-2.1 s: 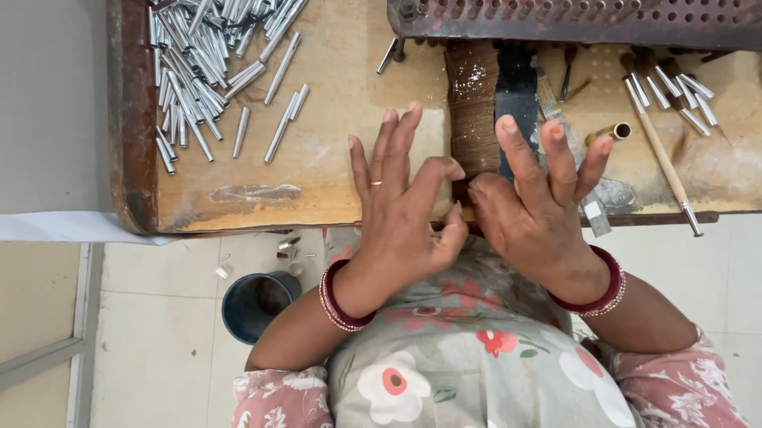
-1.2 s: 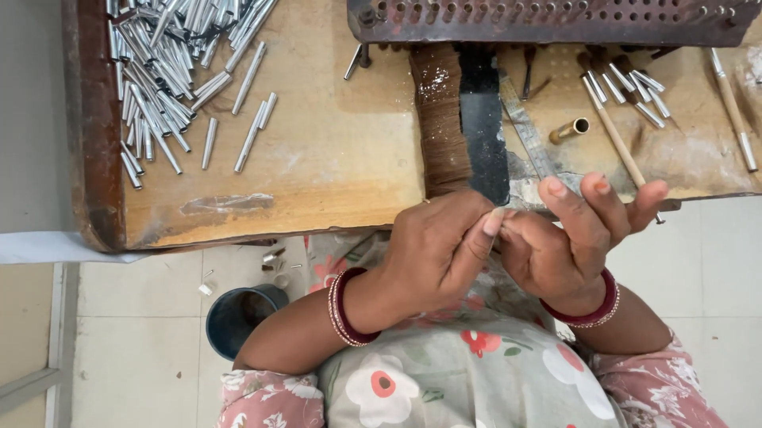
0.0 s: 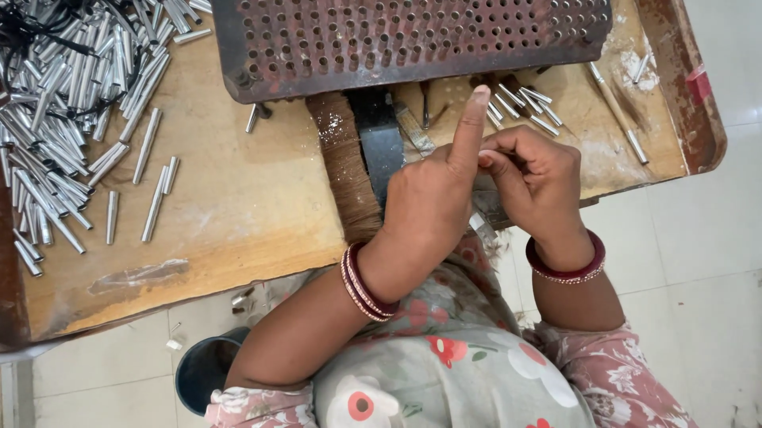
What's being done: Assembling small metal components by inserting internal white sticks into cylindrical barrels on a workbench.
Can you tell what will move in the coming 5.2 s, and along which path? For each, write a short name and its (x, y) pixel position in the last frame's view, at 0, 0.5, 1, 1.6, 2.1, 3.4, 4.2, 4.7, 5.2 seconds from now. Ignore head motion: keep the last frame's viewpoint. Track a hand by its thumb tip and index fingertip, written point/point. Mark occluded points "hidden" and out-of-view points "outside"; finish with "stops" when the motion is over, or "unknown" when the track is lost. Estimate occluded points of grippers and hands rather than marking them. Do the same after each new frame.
short silver metal barrel: (112, 218) (112, 218) (112, 218) (112, 218) (112, 218) (112, 218) (267, 225) (379, 230) (432, 244)
tuft of brown bristles: (480, 155) hidden hidden (478, 147) (475, 136) (472, 226) (445, 221) (429, 218) (449, 234)
left hand: (458, 171)/(474, 90) (467, 169)/(479, 84) (469, 174)/(460, 87) (306, 198)/(278, 189) (311, 196)/(286, 186) (453, 223)/(450, 229) (101, 202)/(106, 191) (372, 238)/(375, 216) (425, 245)/(418, 232)
right hand: (483, 147)/(487, 150) (478, 169)/(481, 142) (466, 179)/(495, 124) (450, 159)/(473, 144) (447, 158)/(476, 146) (473, 244)/(473, 201) (516, 184)/(520, 177) (463, 220)/(464, 205) (466, 236)/(465, 227)

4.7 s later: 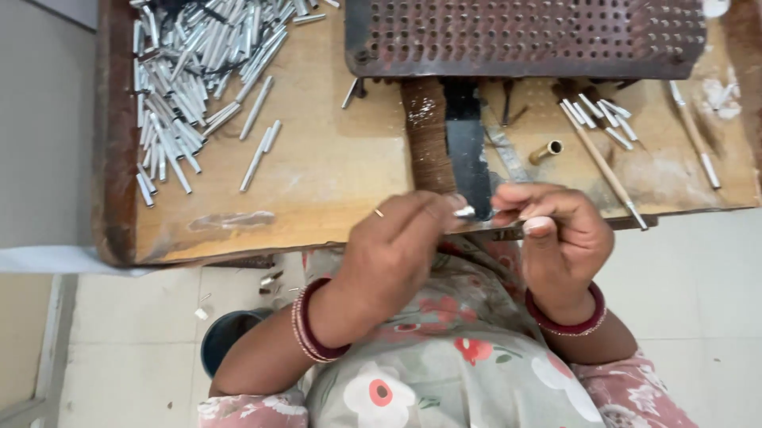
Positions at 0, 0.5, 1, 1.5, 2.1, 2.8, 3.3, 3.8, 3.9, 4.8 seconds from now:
wooden stick tool with metal tips: (602, 165) (602, 165) (602, 165) (602, 165) (602, 165) (602, 165) (520, 231) (591, 157) (598, 156) (609, 160)
short silver metal barrel: (462, 212) (513, 233) (510, 241) (500, 238) (503, 250) (440, 200) (431, 191) (452, 206) (474, 219) (503, 261)
tuft of brown bristles: (500, 213) (516, 233) (508, 240) (507, 240) hidden hidden hidden (430, 198) (452, 210) (481, 249)
left hand: (442, 221)/(454, 199) (492, 238)/(493, 223) (477, 244)/(489, 229) (464, 238)/(478, 229) (483, 251)/(487, 239) (432, 206)/(431, 197) (426, 196)/(424, 187) (454, 213)/(444, 203) (474, 226)/(470, 214) (471, 241)/(472, 239)
right hand: (539, 219)/(536, 207) (536, 236)/(531, 229) (506, 253)/(519, 236) (507, 245)/(518, 228) (501, 268)/(520, 226) (592, 162)/(621, 149) (518, 232)/(536, 228) (596, 165)/(600, 158) (572, 178)/(583, 166) (500, 277)/(509, 260)

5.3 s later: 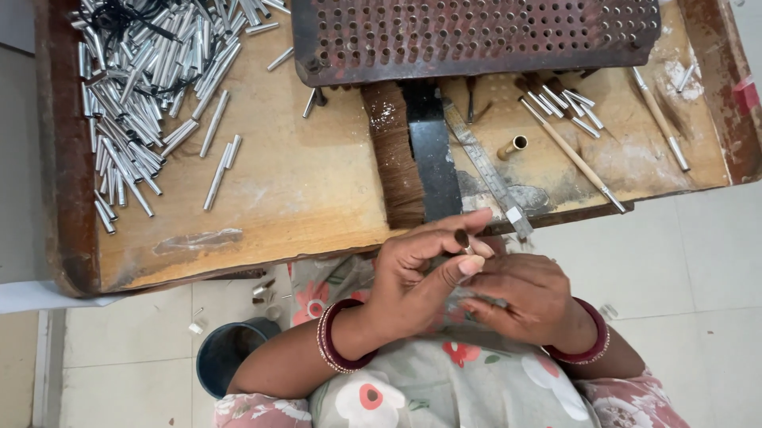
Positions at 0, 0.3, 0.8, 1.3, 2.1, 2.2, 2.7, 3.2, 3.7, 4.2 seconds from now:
short silver metal barrel: (470, 252) (499, 257) (532, 245) (571, 193) (552, 100) stops
tuft of brown bristles: (461, 238) (487, 248) (521, 230) (556, 175) hidden hidden hidden hidden hidden hidden
tuft of brown bristles: hidden hidden hidden hidden hidden hidden (401, 204) (448, 204) (484, 240) (536, 138)
left hand: (472, 264)/(480, 258) (499, 273)/(504, 256) (497, 289)/(474, 268) (475, 271)/(471, 250) (364, 220)/(306, 163) (343, 209)/(297, 172) (395, 219)/(388, 196) (395, 223)/(388, 197) (466, 242)/(460, 248) (514, 203)/(513, 114)
right hand: (468, 302)/(477, 289) (499, 269)/(522, 258) (543, 253)/(538, 244) (582, 200)/(583, 200) (432, 231)/(438, 220) (416, 225)/(419, 212) (410, 200)/(421, 197) (459, 208)/(470, 199) (470, 254)/(478, 223) (552, 132)/(549, 134)

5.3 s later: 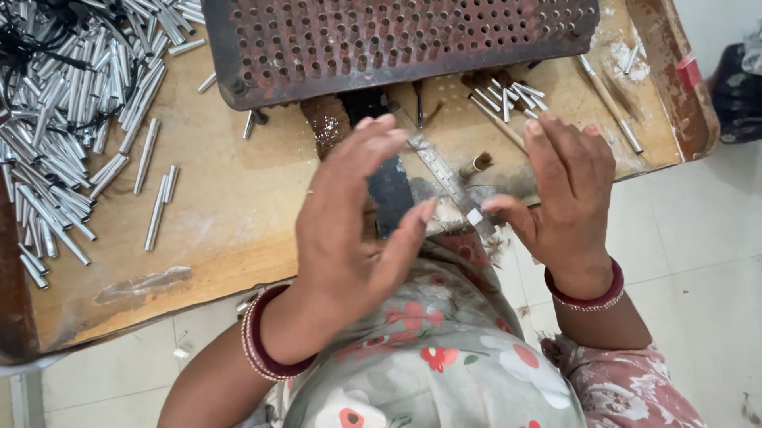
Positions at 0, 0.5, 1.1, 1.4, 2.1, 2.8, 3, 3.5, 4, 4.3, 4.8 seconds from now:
brass cylindrical cup: (475, 166) (473, 165) (475, 162) (472, 159) (459, 171) stops
short silver metal barrel: (248, 125) (248, 125) (248, 125) (248, 125) (248, 125) (248, 125) (248, 125) (271, 140) (293, 155) (439, 246) (438, 258)
tuft of brown bristles: (483, 160) (490, 162) (477, 158) (477, 154) (492, 174) (475, 239) (460, 236) (458, 237) (457, 238) (456, 239) (450, 252)
left hand: (424, 202)/(395, 135) (295, 267)/(298, 167) (293, 210)/(265, 205) (287, 205)/(262, 201) (394, 227)/(376, 210) (455, 232)/(456, 239) (452, 237)/(452, 244) (236, 123)/(231, 114) (277, 170)/(271, 154) (420, 251)/(422, 238) (422, 258)/(422, 245)
right hand: (481, 201)/(534, 127) (457, 171)/(479, 162) (450, 177)/(478, 165) (449, 176)/(480, 160) (523, 169)/(513, 170) (461, 255)/(466, 217) (464, 234)/(475, 224) (514, 205)/(518, 189) (491, 212)/(489, 198) (479, 238)/(468, 223) (448, 254)/(460, 243)

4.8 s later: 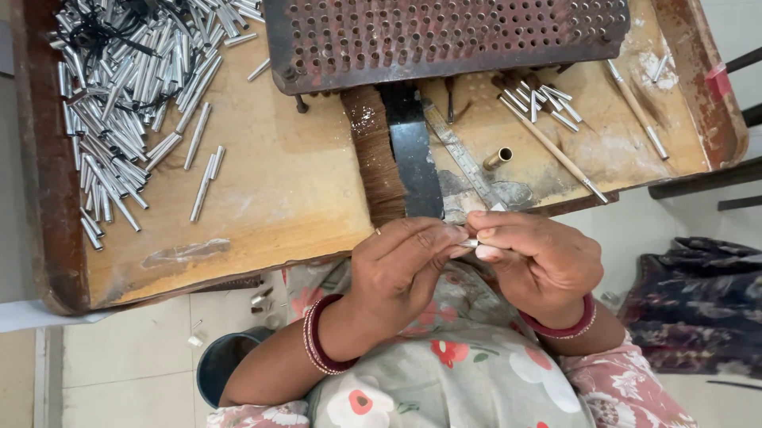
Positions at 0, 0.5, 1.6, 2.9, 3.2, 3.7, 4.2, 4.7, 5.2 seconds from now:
wooden stick tool with metal tips: (554, 151) (554, 151) (548, 136) (567, 158) stops
short silver metal barrel: (469, 243) (460, 242) (399, 210) (460, 256) (462, 256) (455, 263) (456, 251) (470, 255) (466, 262)
tuft of brown bristles: (480, 239) (487, 243) hidden (446, 247) (447, 246) (441, 252) (450, 237) (454, 238) (451, 245)
left hand: (452, 244)/(454, 229) (442, 243)/(446, 233) (406, 215)/(401, 204) (461, 263)/(454, 243) (443, 254)/(442, 240) (429, 240)/(433, 246) (460, 263)/(451, 254) (420, 255)/(426, 235) (422, 253)/(434, 237)
right hand: (477, 241)/(490, 232) (497, 267)/(504, 220) (547, 140)/(566, 136) (465, 267)/(471, 237) (465, 264)/(472, 242) (463, 275)/(472, 256) (462, 273)/(472, 262) (469, 263)/(475, 249) (466, 269)/(471, 252)

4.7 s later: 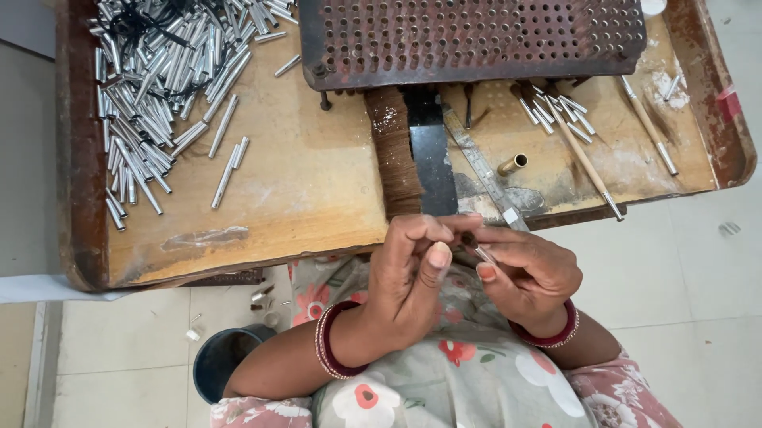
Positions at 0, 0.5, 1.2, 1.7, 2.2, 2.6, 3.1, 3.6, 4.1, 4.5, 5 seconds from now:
short silver metal barrel: (485, 256) (482, 260) (477, 262) (477, 263) (463, 250) (477, 259) (545, 133) hidden hidden hidden hidden
tuft of brown bristles: hidden hidden hidden hidden hidden hidden hidden hidden hidden (409, 193) (449, 188)
left hand: (439, 250)/(445, 232) (441, 248)/(453, 235) (455, 247)/(452, 243) (454, 244)/(448, 248) (463, 259)/(465, 256) (474, 265)/(477, 256) (362, 202)/(374, 213) (451, 243)/(377, 140) (377, 223)/(353, 145) (401, 217)/(393, 179) (405, 216)/(403, 206)
right hand: (482, 264)/(488, 251) (479, 269)/(484, 254) (475, 272)/(480, 256) (475, 273)/(480, 256) (464, 280)/(478, 274) (476, 277)/(492, 268) (555, 147)/(550, 143) (513, 218)/(485, 149) (480, 220)/(461, 176) (419, 197)/(426, 194) (453, 191)/(461, 190)

